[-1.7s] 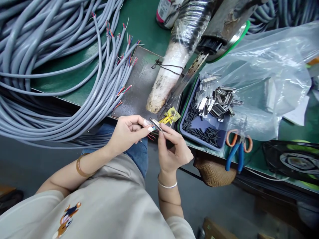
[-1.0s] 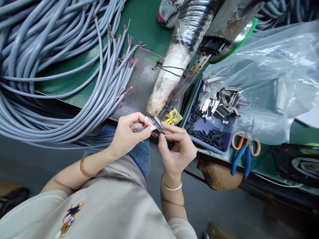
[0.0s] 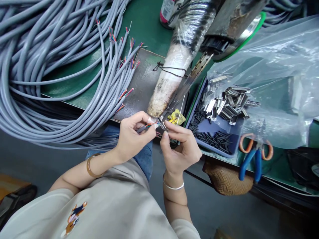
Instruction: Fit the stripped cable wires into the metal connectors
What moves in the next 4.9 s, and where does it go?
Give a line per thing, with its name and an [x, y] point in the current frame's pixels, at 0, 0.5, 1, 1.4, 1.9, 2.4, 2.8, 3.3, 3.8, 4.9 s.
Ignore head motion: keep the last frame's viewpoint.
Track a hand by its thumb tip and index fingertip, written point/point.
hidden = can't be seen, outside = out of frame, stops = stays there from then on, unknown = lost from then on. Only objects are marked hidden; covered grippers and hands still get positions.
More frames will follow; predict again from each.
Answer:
grey cable with stripped coloured wires: [143, 129] [143, 129] [142, 131] [143, 130] [142, 132] [142, 129] [142, 129] [143, 131] [140, 135] [140, 138]
metal multi-pin connector: [162, 124] [163, 125] [161, 124] [163, 124] [161, 124] [163, 122] [163, 123] [161, 124] [160, 129] [158, 136]
thin solder wire: [181, 110] [182, 110] [180, 110] [178, 112] [181, 110] [180, 108] [179, 108] [181, 108] [187, 115] [197, 122]
left hand: [156, 127]/[151, 129] [158, 127]/[151, 129] [157, 129]/[152, 130] [158, 127]/[152, 130] [156, 128]/[152, 130] [155, 124]/[152, 130] [156, 124]/[153, 129] [155, 127]/[152, 130] [155, 138]/[149, 131] [157, 142]/[149, 140]
right hand: [163, 132]/[165, 136] [162, 133]/[164, 139] [162, 132]/[164, 136] [161, 130]/[163, 134] [161, 131]/[164, 139] [161, 128]/[163, 132] [161, 129]/[162, 132] [165, 131]/[167, 134] [160, 141]/[168, 140] [158, 143]/[166, 137]

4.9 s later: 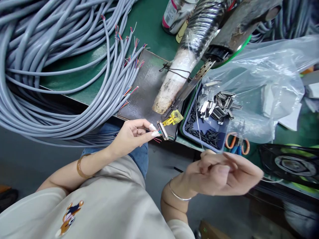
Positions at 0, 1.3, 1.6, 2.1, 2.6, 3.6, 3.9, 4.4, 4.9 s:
grey cable with stripped coloured wires: [146, 133] [147, 126] [145, 128] [145, 129] [149, 126] [148, 125] [146, 127] [147, 128] [145, 141]
metal multi-pin connector: [162, 131] [166, 120] [164, 120] [163, 121] [166, 119] [167, 118] [163, 120] [163, 120] [169, 137]
thin solder wire: [197, 119] [183, 107] [183, 107] hidden hidden hidden [182, 107] [183, 107] [182, 114]
left hand: [163, 136]/[153, 135] [159, 123]/[157, 125] [158, 126]/[157, 127] [157, 125]/[156, 128] [160, 121]/[160, 126] [159, 121]/[160, 125] [156, 122]/[156, 125] [158, 124]/[157, 128] [161, 144]/[165, 137]
right hand: [161, 139]/[168, 133] [164, 128]/[167, 132] [164, 130]/[167, 133] [164, 129]/[166, 134] [164, 125]/[167, 129] [165, 124]/[167, 127] [163, 126]/[165, 130] [165, 128]/[167, 133] [169, 134]/[172, 137]

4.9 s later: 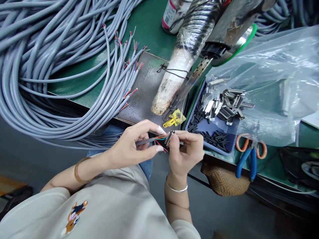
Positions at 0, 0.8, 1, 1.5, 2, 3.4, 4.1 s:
grey cable with stripped coloured wires: [144, 142] [143, 133] [145, 133] [144, 127] stops
metal multi-pin connector: [169, 138] [160, 130] [160, 128] [165, 123] [165, 121] [165, 121] [166, 119]
left hand: [160, 146]/[164, 138] [157, 139]/[148, 137] [157, 135]/[151, 134] [154, 125]/[153, 128] [155, 124]/[153, 126] [155, 125]/[155, 129] [157, 122]/[159, 127]
right hand: [169, 135]/[172, 138] [176, 143]/[181, 143] [163, 140]/[164, 142] [165, 131]/[166, 135] [163, 130]/[165, 133] [163, 129]/[165, 134] [163, 126]/[166, 129]

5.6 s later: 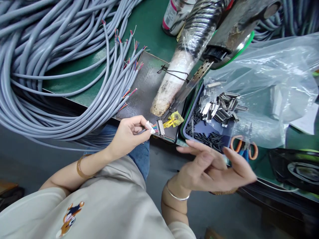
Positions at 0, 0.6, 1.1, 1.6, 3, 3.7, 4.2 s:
grey cable with stripped coloured wires: [144, 131] [144, 127] [144, 132] [146, 146] [151, 170] [142, 137] [141, 142]
metal multi-pin connector: [161, 128] [165, 121] [165, 126] [170, 137] [169, 178] [160, 130] [162, 132]
thin solder wire: [192, 123] [182, 110] [181, 113] [183, 116] hidden hidden hidden
small black heat-shrink sleeve: hidden hidden hidden hidden [207, 132] [164, 141] [156, 141]
left hand: [155, 133]/[148, 132] [155, 125]/[153, 127] [156, 131]/[155, 134] [160, 145]/[155, 150] [159, 177]/[153, 177] [152, 139]/[148, 141] [152, 144]/[151, 145]
right hand: [158, 145]/[164, 144] [165, 129]/[167, 131] [167, 132]/[169, 134] [172, 138]/[173, 140] [203, 130]/[205, 135] [167, 143]/[164, 143] [159, 142]/[156, 148]

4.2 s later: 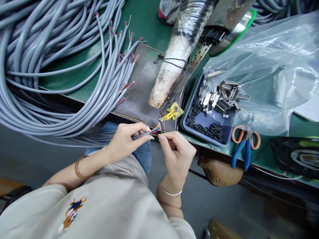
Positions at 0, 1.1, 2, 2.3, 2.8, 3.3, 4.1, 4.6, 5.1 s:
grey cable with stripped coloured wires: [141, 135] [140, 134] [141, 126] [141, 125] [141, 122] [142, 119] stops
metal multi-pin connector: [161, 125] [158, 126] [160, 121] [158, 118] [160, 115] [163, 113] [162, 115] [164, 112] [164, 112]
thin solder wire: hidden hidden [177, 115] [175, 109] [177, 104] [178, 102] [186, 109] [181, 100] [180, 101]
left hand: [152, 137]/[150, 138] [151, 134]/[150, 137] [159, 131]/[148, 128] [155, 126]/[148, 126] [154, 120]/[148, 122] [154, 117]/[151, 120] [158, 120]/[149, 121] [158, 116]/[151, 119] [159, 114]/[152, 117]
right hand: [158, 135]/[156, 141] [161, 130]/[159, 123] [176, 131]/[180, 136] [161, 130]/[162, 131] [162, 125]/[164, 129] [163, 120]/[164, 122] [196, 133]/[199, 129] [165, 122]/[167, 124] [165, 117]/[166, 118]

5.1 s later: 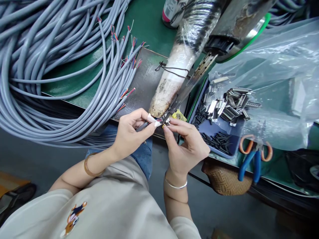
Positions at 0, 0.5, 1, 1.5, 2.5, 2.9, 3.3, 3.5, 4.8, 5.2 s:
grey cable with stripped coloured wires: [143, 127] [142, 128] [144, 131] [142, 135] [141, 130] [142, 132] [143, 137] [142, 138] [104, 154] [104, 154]
metal multi-pin connector: [165, 121] [163, 123] [163, 124] [160, 130] [163, 123] [163, 127] [164, 134] [163, 135] [132, 148] [132, 148]
thin solder wire: [182, 110] [181, 111] [180, 112] hidden hidden hidden hidden hidden [193, 140] [190, 149]
grey cable with stripped coloured wires: hidden hidden hidden hidden hidden hidden hidden hidden [105, 91] [101, 85]
left hand: [160, 124]/[152, 126] [156, 125]/[150, 128] [154, 129]/[157, 130] [151, 132]/[153, 135] [154, 125]/[155, 127] [155, 128]/[153, 130] [155, 135]/[157, 138] [154, 135]/[157, 141] [111, 116]/[112, 104] [112, 91]/[106, 89]
right hand: [165, 127]/[166, 128] [162, 128]/[166, 133] [165, 132]/[167, 136] [166, 134]/[168, 138] [160, 130]/[163, 135] [162, 133]/[165, 137] [165, 137]/[168, 142] [163, 137]/[167, 142] [212, 230]/[200, 186] [187, 190]/[189, 181]

